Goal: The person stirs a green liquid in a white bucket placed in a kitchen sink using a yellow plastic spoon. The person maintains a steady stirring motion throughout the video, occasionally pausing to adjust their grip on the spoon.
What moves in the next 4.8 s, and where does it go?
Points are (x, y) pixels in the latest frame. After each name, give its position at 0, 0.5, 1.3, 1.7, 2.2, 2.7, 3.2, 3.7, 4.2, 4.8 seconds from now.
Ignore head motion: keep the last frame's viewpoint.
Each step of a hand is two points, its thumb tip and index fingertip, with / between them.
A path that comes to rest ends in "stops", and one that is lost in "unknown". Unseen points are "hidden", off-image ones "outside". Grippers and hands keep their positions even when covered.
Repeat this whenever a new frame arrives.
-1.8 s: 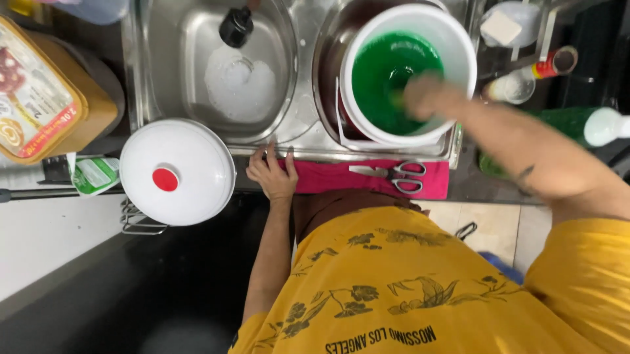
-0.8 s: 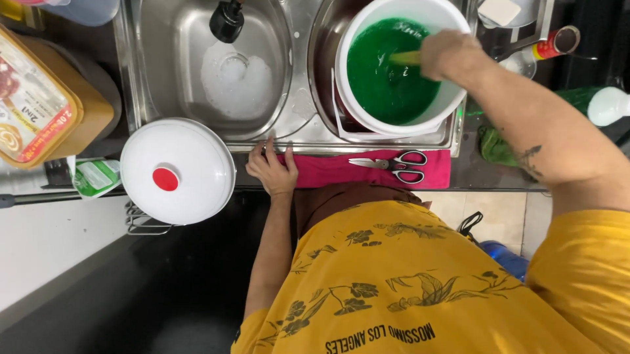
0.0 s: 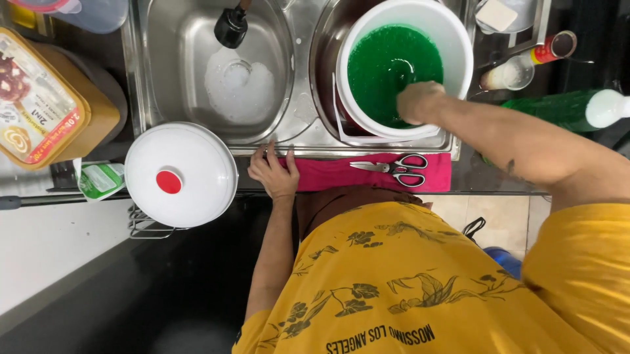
yellow plastic spoon: (405, 65) (410, 64) (406, 76) (393, 80) (379, 84) (373, 75) (366, 63) (439, 55) (380, 73) (442, 63)
right hand: (421, 91)/(428, 86) (425, 80)/(437, 84) (425, 84)/(436, 84) (416, 98)/(424, 100) (396, 84)/(405, 78) (423, 113)/(420, 111) (401, 57)/(411, 55) (424, 61)/(473, 70) (416, 65)/(428, 67) (445, 80)/(466, 82)

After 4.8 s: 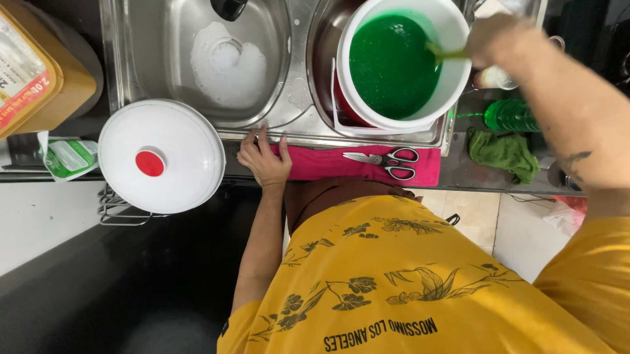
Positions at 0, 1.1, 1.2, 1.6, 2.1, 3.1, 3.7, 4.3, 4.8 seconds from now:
yellow plastic spoon: (449, 54) (441, 57) (431, 80) (396, 56) (398, 57) (402, 57) hidden hidden hidden
right hand: (451, 71)/(470, 76) (438, 58)/(473, 61) (439, 73)/(458, 78) (443, 50)/(446, 52) (428, 84)/(432, 93) (418, 69)/(424, 71) (405, 88)/(413, 93) (402, 94)/(413, 96) (413, 93)/(417, 92)

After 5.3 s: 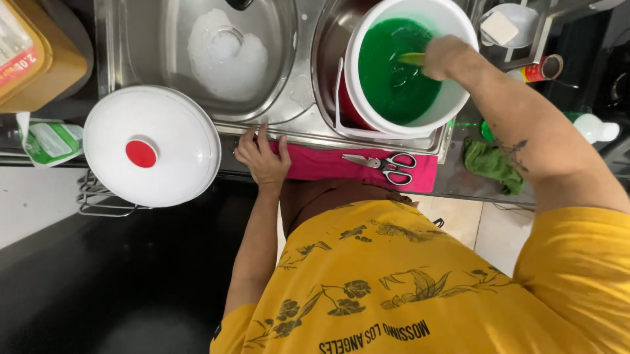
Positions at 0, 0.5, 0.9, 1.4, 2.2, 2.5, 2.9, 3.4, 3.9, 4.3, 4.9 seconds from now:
yellow plastic spoon: (413, 59) (399, 88) (415, 63) (398, 85) hidden hidden hidden (420, 70) (409, 74) (400, 79) (420, 87)
left hand: (284, 135)/(264, 124) (284, 135)/(264, 123) (284, 135)/(264, 124) (285, 136)/(265, 125) (285, 136)/(266, 125) (284, 134)/(265, 122) (288, 133)/(266, 118) (288, 134)/(267, 119) (288, 134)/(269, 118) (290, 134)/(272, 120) (299, 142)/(279, 125)
right hand: (430, 79)/(437, 78) (423, 91)/(412, 90) (425, 85)/(432, 86) (401, 83)/(424, 96) (425, 102)/(428, 106) (424, 104)/(422, 104) (423, 100)/(428, 106) (418, 88)/(422, 97) (414, 92)/(419, 101) (405, 80)/(421, 98) (443, 102)/(431, 110)

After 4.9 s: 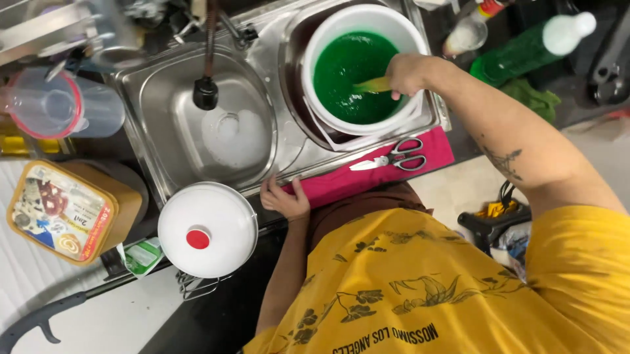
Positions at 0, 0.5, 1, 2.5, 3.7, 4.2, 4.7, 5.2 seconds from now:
yellow plastic spoon: (375, 86) (400, 88) (341, 66) hidden hidden hidden (348, 78) hidden
left hand: (295, 179)/(276, 173) (402, 91)/(411, 102) (324, 70)/(320, 73) (359, 77)/(349, 78) (360, 60)/(348, 61) (366, 86)/(356, 88) (353, 72)/(339, 64) (350, 63)/(337, 65)
right hand: (401, 87)/(396, 97) (426, 101)/(434, 68) (521, 134)/(516, 124) (555, 129)/(556, 117) (550, 133)/(552, 123) (551, 132)/(554, 120) (558, 133)/(560, 121) (550, 135)/(556, 122)

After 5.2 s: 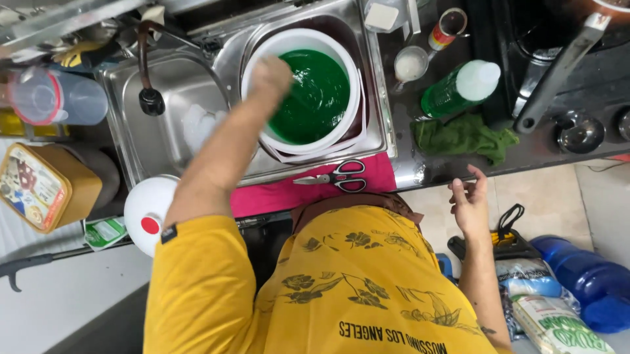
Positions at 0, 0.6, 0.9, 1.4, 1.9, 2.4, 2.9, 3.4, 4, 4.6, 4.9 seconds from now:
left hand: (290, 85)/(280, 85) (280, 95)/(276, 96) (300, 113)/(292, 109) (278, 76)/(273, 78) (296, 94)/(294, 93) (306, 112)/(302, 114) (284, 106)/(280, 104) (275, 84)/(266, 85) (296, 105)/(298, 104) (276, 102)/(274, 96) (300, 111)/(296, 111)
right hand: (458, 182)/(471, 169) (459, 188)/(472, 175) (460, 186)/(472, 173) (457, 188)/(470, 175) (451, 177)/(463, 165) (450, 173)/(461, 159) (456, 176)/(469, 161) (455, 177)/(469, 162) (449, 172)/(461, 157) (441, 178)/(453, 164) (444, 178)/(457, 160)

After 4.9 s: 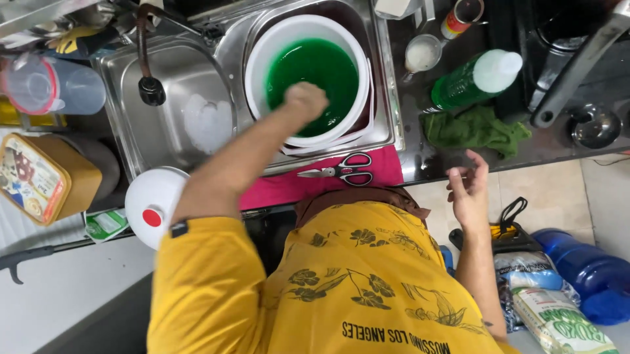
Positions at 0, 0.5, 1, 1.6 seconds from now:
left hand: (306, 98)/(302, 98) (290, 92)/(286, 93) (287, 74)/(285, 72) (314, 92)/(313, 96)

